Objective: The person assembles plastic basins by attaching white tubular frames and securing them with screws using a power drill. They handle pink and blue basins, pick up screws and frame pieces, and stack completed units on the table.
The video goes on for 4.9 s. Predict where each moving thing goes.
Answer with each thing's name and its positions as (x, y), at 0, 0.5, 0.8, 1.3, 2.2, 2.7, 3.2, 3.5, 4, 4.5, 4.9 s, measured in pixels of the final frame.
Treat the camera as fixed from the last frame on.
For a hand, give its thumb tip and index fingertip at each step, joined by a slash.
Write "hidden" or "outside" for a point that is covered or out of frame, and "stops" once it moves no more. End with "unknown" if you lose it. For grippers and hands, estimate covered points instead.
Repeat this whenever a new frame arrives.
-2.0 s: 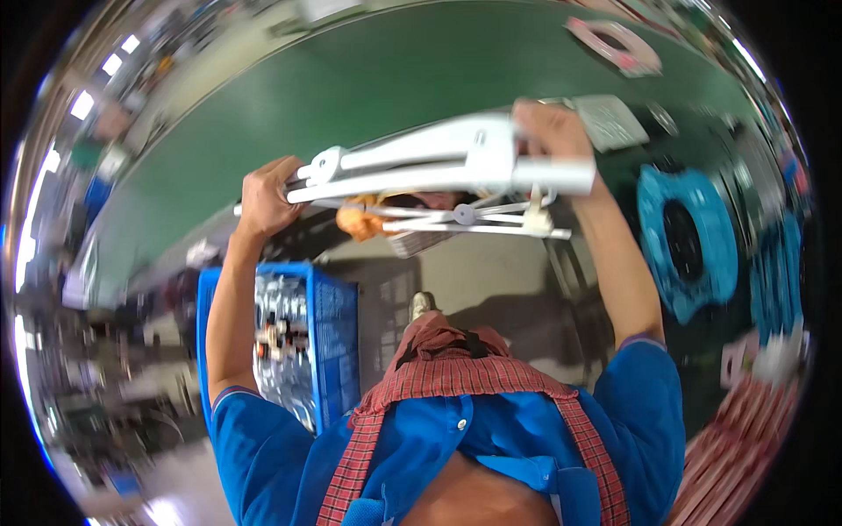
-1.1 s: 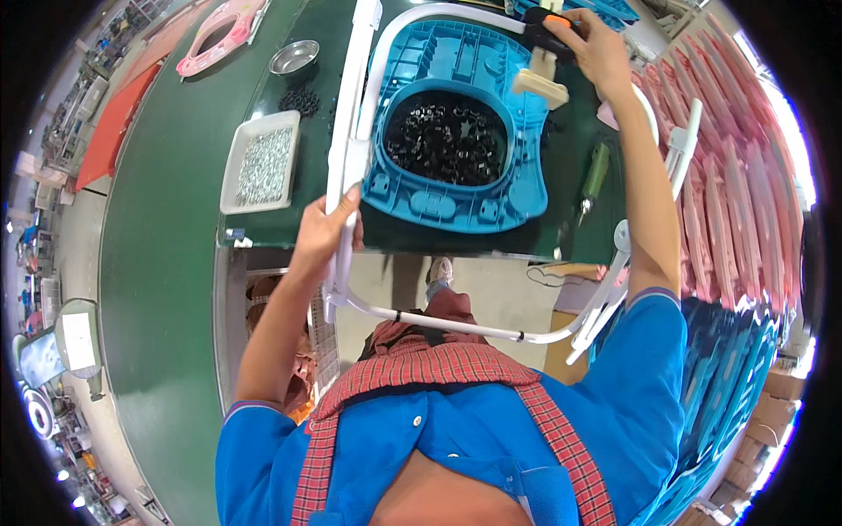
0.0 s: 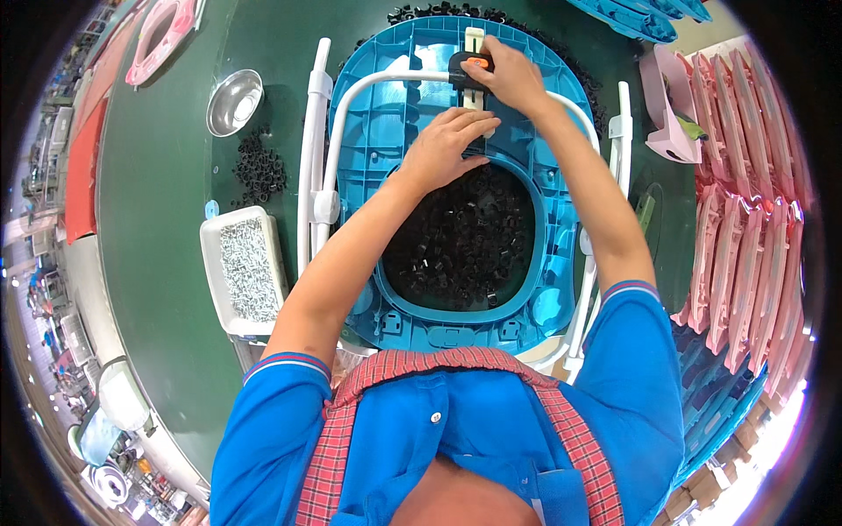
green electric screwdriver: (646, 213) (646, 213) (646, 213) (665, 224) (706, 253) (682, 194) (651, 179) (569, 95) (505, 77) (547, 91) (477, 80)
handful of small silver screws: hidden hidden hidden hidden (232, 253) (500, 183) (515, 187) (504, 194) (452, 165) (464, 160) (473, 173)
left hand: (485, 158)/(499, 121) (482, 164)/(491, 127) (481, 158)/(489, 123) (276, 218)/(261, 207) (220, 236)/(228, 235) (494, 159)/(505, 153) (509, 152)/(532, 158) (500, 166)/(518, 162) (469, 145)/(474, 144) (461, 128)/(474, 132) (463, 146)/(483, 141)
right hand: (459, 64)/(481, 53) (433, 43)/(444, 52) (423, 32)/(435, 39) (643, 187)/(661, 179) (708, 240)/(706, 234) (731, 166)/(678, 118) (706, 139)/(643, 96) (554, 42)/(522, 36) (491, 49)/(476, 52) (585, 39)/(524, 35) (481, 36)/(455, 40)

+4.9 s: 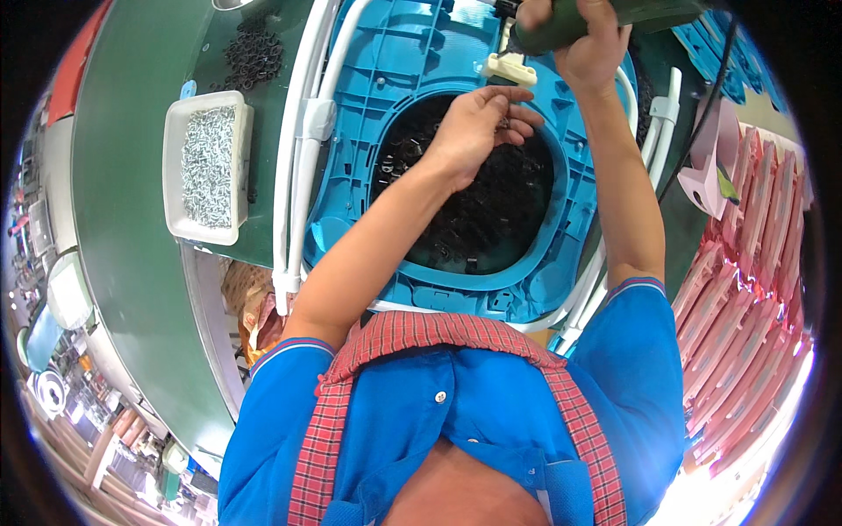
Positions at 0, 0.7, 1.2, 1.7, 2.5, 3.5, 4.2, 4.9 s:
green electric screwdriver: (599, 18) (646, 10) (714, 35) outside outside outside hidden (629, 285)
handful of small silver screws: (504, 124) (473, 81) (541, 44) hidden hidden hidden hidden hidden
left hand: (506, 90)/(527, 95) (485, 50)/(492, 51) (557, 13)/(566, 25) (565, 30)/(576, 35) (556, 7)/(561, 20) (581, 40)/(579, 54) (575, 43)/(568, 53) (260, 273)/(290, 299)

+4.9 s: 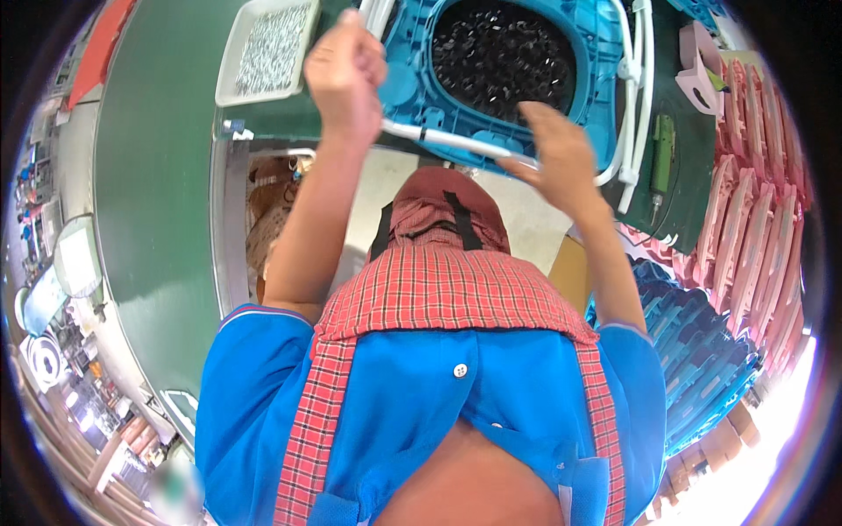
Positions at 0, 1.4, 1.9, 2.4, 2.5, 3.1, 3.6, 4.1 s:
green electric screwdriver: (662, 155) (662, 155) (662, 155) (662, 155) (662, 155) (662, 155) (682, 157) (706, 201)
black plastic tube clip: hidden hidden (526, 230) (518, 180) (551, 188) (577, 158) stops
black plastic tube clip: hidden hidden hidden (399, 115) (400, 118) (423, 111) stops
left hand: (355, 22)/(372, 59) (502, 47)/(501, 46) (477, 27)/(469, 27) (425, 104)/(407, 112) (425, 107)/(414, 113) (521, 189)/(526, 196) (576, 182)/(571, 176) (598, 174)/(601, 181)
right hand: (522, 150)/(545, 104) (556, 141)/(545, 119) (534, 236)/(524, 222) (520, 187)/(520, 170) (554, 187)/(558, 173) (628, 150)/(636, 143) (684, 143)/(681, 140) (723, 203)/(710, 170)

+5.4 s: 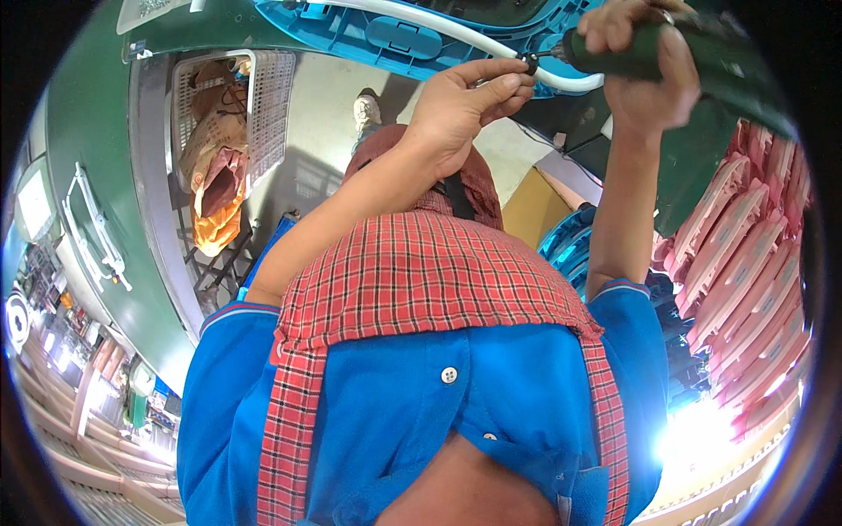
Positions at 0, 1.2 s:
green electric screwdriver: (678, 63) (671, 112)
left hand: (514, 72)/(524, 65) (528, 86)/(539, 77)
right hand: (700, 75)/(647, 1) (673, 139)/(644, 51)

